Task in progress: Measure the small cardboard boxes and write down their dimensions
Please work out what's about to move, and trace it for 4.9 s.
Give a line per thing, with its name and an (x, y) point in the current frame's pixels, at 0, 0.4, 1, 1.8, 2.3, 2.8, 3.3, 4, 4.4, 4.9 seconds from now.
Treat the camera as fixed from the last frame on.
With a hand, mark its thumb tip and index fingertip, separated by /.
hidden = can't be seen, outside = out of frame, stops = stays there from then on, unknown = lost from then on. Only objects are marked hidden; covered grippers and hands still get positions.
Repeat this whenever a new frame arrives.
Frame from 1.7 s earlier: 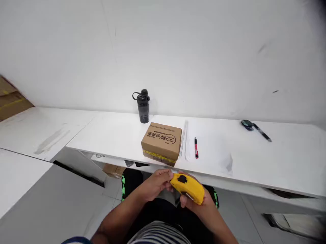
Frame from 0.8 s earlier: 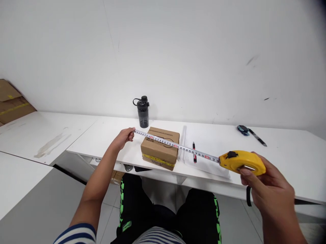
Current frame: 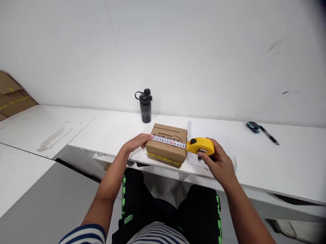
yellow tape measure: (201, 146) (202, 146) (203, 147) (175, 165) (178, 166) (196, 178) (179, 141) (144, 133) (172, 137) (174, 138)
small cardboard box with yellow tape: (167, 144) (167, 144) (167, 144) (167, 144) (167, 144) (167, 146) (144, 147) (144, 153) (147, 147) (148, 147)
left hand: (155, 136)/(152, 144) (155, 135)/(151, 143) (153, 136)/(145, 141) (177, 125)/(174, 132) (178, 128)/(172, 135) (178, 173)/(173, 135) (129, 150)/(129, 135) (134, 140)/(132, 133) stops
right hand: (198, 153)/(204, 140) (198, 154)/(204, 140) (199, 154)/(208, 142) (166, 166)/(175, 154) (169, 165)/(179, 155) (190, 182)/(224, 180) (172, 141)/(182, 130) (138, 139)/(140, 127) (166, 143)/(170, 130) (167, 144)/(171, 130)

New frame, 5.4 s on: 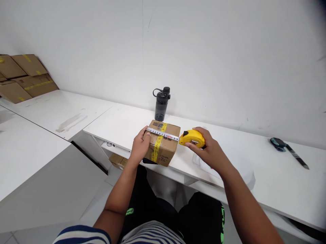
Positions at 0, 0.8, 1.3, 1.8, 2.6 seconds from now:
yellow tape measure: (193, 139) (165, 130) (208, 143) (181, 145) (181, 145)
small cardboard box with yellow tape: (162, 143) (165, 150) (173, 133) (182, 122) (182, 122)
left hand: (148, 133)/(148, 126) (153, 134)/(150, 123) (155, 123)/(158, 116) (200, 168)/(202, 160) (199, 175)/(199, 161)
right hand: (186, 143)/(191, 130) (156, 132)/(161, 123) (200, 137)/(199, 138) (181, 141)/(179, 146) (206, 147)/(210, 141)

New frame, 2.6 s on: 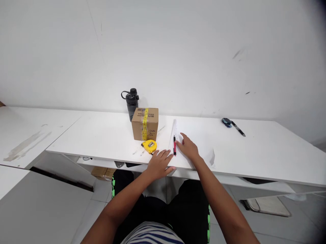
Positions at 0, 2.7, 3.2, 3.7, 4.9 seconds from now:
red and black pen: (175, 146) (193, 151) (196, 154) (195, 148) (193, 150)
right hand: (177, 140)/(180, 134) (182, 146)/(184, 154) (184, 147)/(185, 155) (180, 145)/(182, 154) (180, 146)/(183, 153)

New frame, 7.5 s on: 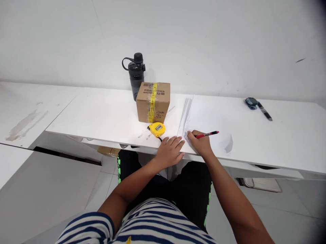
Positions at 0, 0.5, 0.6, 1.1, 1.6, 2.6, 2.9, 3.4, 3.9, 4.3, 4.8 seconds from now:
yellow tape measure: (157, 129) (157, 129) (157, 129) (154, 131) (166, 137) (201, 127) (185, 114) (203, 120) (193, 121) (156, 151) (154, 136)
small cardboard box with yellow tape: (153, 102) (153, 102) (153, 102) (153, 102) (153, 102) (156, 138) (153, 152) stops
red and black pen: (204, 135) (205, 133) (208, 137) (186, 124) stops
left hand: (185, 153)/(185, 142) (184, 156)/(185, 145) (177, 150)/(178, 140) (155, 141)/(150, 127) (167, 149)/(162, 130) (170, 131)/(162, 106) (172, 120)/(155, 132) (140, 114)/(133, 124) (141, 111)/(135, 118) (170, 93)/(162, 101) (167, 103)/(164, 108)
right hand: (188, 132)/(195, 140) (188, 131)/(191, 140) (190, 128)/(190, 136) (192, 128)/(198, 119) (166, 138)/(168, 130) (200, 136)/(208, 121) (174, 130)/(195, 100) (200, 128)/(205, 106) (189, 131)/(197, 109) (143, 165)/(155, 144) (138, 147)/(152, 125)

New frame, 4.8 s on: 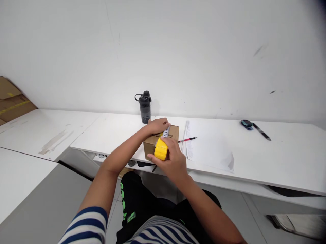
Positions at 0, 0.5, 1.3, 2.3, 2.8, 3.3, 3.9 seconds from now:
yellow tape measure: (161, 149) (188, 142) (145, 128) (183, 140) (184, 140) (161, 149) (185, 177)
small cardboard box with yellow tape: (160, 144) (157, 147) (154, 150) (156, 145) (156, 145) (157, 136) (157, 136)
right hand: (149, 153)/(159, 137) (183, 143)/(193, 133) (139, 133)/(143, 123) (179, 146)/(179, 134) (180, 146)/(181, 134) (163, 154)/(159, 143) (197, 142)/(195, 136)

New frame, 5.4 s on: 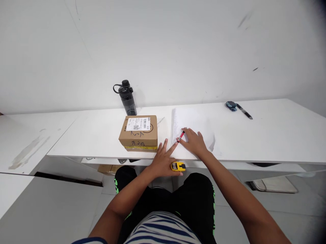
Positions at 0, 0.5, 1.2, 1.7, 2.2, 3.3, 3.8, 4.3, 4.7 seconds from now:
yellow tape measure: (178, 166) (178, 167) (179, 166) (179, 166) (179, 166) (179, 167) (178, 168) (178, 181) (160, 177)
red and black pen: (181, 136) (205, 146) (193, 142) (194, 142) (194, 142) (193, 143) (197, 145) (181, 132) (177, 136)
left hand: (183, 177)/(179, 164) (183, 177)/(178, 163) (184, 176)/(179, 163) (184, 176)/(178, 163) (183, 177)/(177, 164) (183, 177)/(178, 164) (184, 178)/(179, 163) (187, 204)/(181, 179) (170, 206)/(162, 167)
right hand: (178, 138)/(181, 130) (189, 133)/(187, 136) (178, 140)/(184, 147) (179, 140)/(183, 148) (179, 140)/(183, 148) (181, 140)/(188, 148) (182, 137)/(183, 142) (185, 137)/(190, 129) (177, 180)/(165, 150)

